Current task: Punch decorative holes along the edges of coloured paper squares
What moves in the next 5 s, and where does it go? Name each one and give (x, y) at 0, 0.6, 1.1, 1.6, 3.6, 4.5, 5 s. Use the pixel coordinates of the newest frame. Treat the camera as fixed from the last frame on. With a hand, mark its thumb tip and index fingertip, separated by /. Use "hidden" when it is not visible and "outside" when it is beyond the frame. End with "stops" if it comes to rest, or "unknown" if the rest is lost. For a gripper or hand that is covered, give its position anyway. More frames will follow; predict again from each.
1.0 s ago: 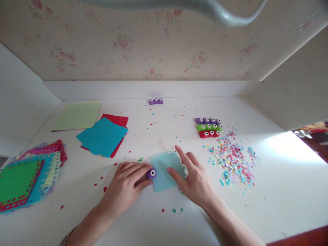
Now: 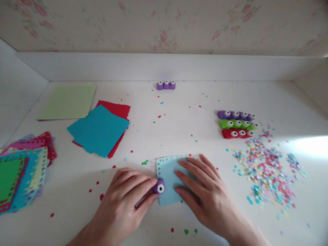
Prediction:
purple craft punch: (159, 187) (159, 187) (160, 182) (160, 190) hidden (246, 110) (246, 110)
purple craft punch: (173, 85) (173, 85) (173, 85) (173, 85) (173, 85) (173, 92) (150, 165)
left hand: (155, 191)/(160, 183) (155, 193)/(159, 180) (168, 185)/(168, 186) (168, 189)/(169, 192) (144, 186)/(151, 180) (136, 175)/(144, 171) (140, 183)/(147, 166)
right hand: (181, 190)/(174, 175) (181, 191)/(175, 176) (182, 195)/(175, 179) (182, 200)/(177, 184) unknown

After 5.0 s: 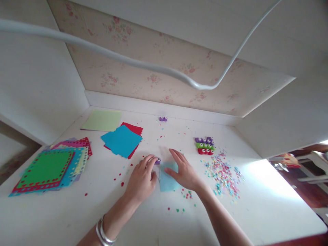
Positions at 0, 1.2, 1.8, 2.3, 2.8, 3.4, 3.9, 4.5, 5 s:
light blue paper square: (170, 176) (178, 169) (177, 171) (178, 172) (176, 175) (173, 175) stops
purple craft punch: (158, 161) (165, 170) (165, 172) (166, 174) (168, 176) (167, 175) (167, 176) (168, 174) (168, 177)
left hand: (152, 171)/(158, 159) (162, 173)/(167, 166) (162, 174)/(168, 166) (161, 176)/(169, 170) (165, 181)/(168, 173) (163, 180)/(167, 175) (162, 180)/(167, 175) (166, 176)/(167, 170) (168, 174)/(165, 179)
right hand: (166, 171)/(166, 152) (181, 167)/(184, 155) (179, 169)/(182, 156) (180, 170)/(183, 156) (179, 172)/(181, 157) (177, 179)/(173, 168) stops

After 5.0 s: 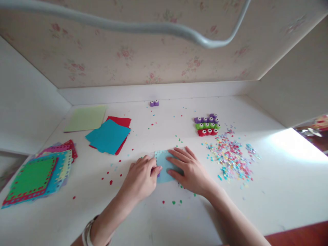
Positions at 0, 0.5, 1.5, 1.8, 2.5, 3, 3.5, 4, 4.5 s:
purple craft punch: (156, 172) (140, 170) (208, 111) (208, 114) stops
purple craft punch: (156, 103) (156, 103) (156, 103) (156, 103) (156, 103) (148, 140) (148, 155) stops
left hand: (158, 166)/(156, 173) (140, 167)/(142, 168) (153, 175)/(156, 165) (146, 169)/(151, 163) (137, 161)/(142, 159) (138, 161)/(140, 152) (149, 167)/(148, 151) (153, 169)/(150, 151) (146, 163)/(148, 153)
right hand: (171, 171)/(166, 159) (170, 173)/(166, 161) (207, 111)/(208, 111) (207, 113)/(208, 113) (154, 106)/(154, 101) (147, 140)/(144, 136) (171, 172)/(161, 166) (187, 161)/(182, 155) (181, 160)/(181, 148)

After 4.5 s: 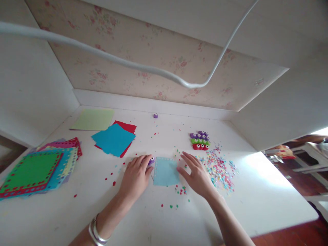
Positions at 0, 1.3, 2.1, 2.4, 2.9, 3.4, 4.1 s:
light blue paper square: (167, 172) (171, 162) (166, 163) stops
purple craft punch: (151, 162) (154, 169) (157, 175) (157, 175) (157, 176) (154, 176) (139, 169)
left hand: (150, 167)/(152, 157) (154, 171)/(158, 164) (156, 174)/(161, 167) (155, 173)/(160, 167) (154, 174)/(159, 165) (161, 167)/(160, 171) (143, 165)/(143, 167)
right hand: (180, 167)/(181, 156) (176, 160)/(179, 150) (169, 172)/(167, 164) (169, 172)/(166, 163) (169, 172)/(167, 163) (169, 172)/(167, 164) (169, 175)/(167, 167)

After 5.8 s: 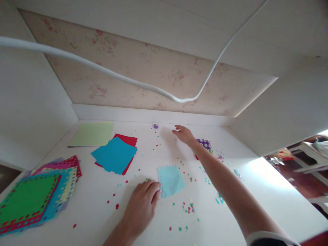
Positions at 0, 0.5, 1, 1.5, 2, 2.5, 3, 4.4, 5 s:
light blue paper square: (171, 180) (171, 180) (171, 180) (176, 174) (175, 177) (173, 177) (167, 178) stops
purple craft punch: (156, 126) (150, 139) (152, 185) (153, 184) (157, 188) (158, 189) stops
left hand: (158, 191)/(163, 187) (149, 181)/(153, 176) (151, 193)/(154, 170) (156, 188)/(158, 180) (159, 191)/(161, 181) (160, 193)/(163, 183) (160, 193)/(162, 185) (161, 193)/(162, 182) (165, 186)/(161, 192)
right hand: (174, 130)/(175, 126) (150, 141)/(149, 136) (159, 190)/(152, 174) (178, 176)/(178, 166) (178, 174)/(181, 161) (175, 175)/(179, 161) (175, 187)/(169, 177) (173, 186)/(168, 176) (173, 189)/(169, 178)

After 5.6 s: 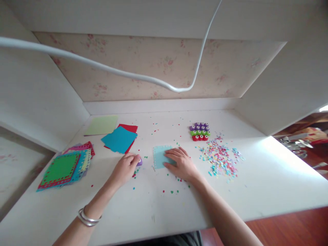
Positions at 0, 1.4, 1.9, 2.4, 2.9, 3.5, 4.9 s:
purple craft punch: (139, 162) (193, 123) (190, 125) stops
red paper sheet: (130, 128) (130, 128) (130, 128) (130, 128) (130, 128) (130, 128) (129, 139)
left hand: (140, 157)/(141, 161) (153, 165)/(156, 165) (147, 157)/(149, 162) (152, 163)/(151, 167) (128, 149)/(126, 141) (118, 146)/(117, 140) (122, 149)/(122, 148)
right hand: (166, 164)/(164, 156) (191, 122)/(191, 122) (171, 141)/(178, 151) (165, 153)/(173, 162) (164, 153)/(173, 162) stops

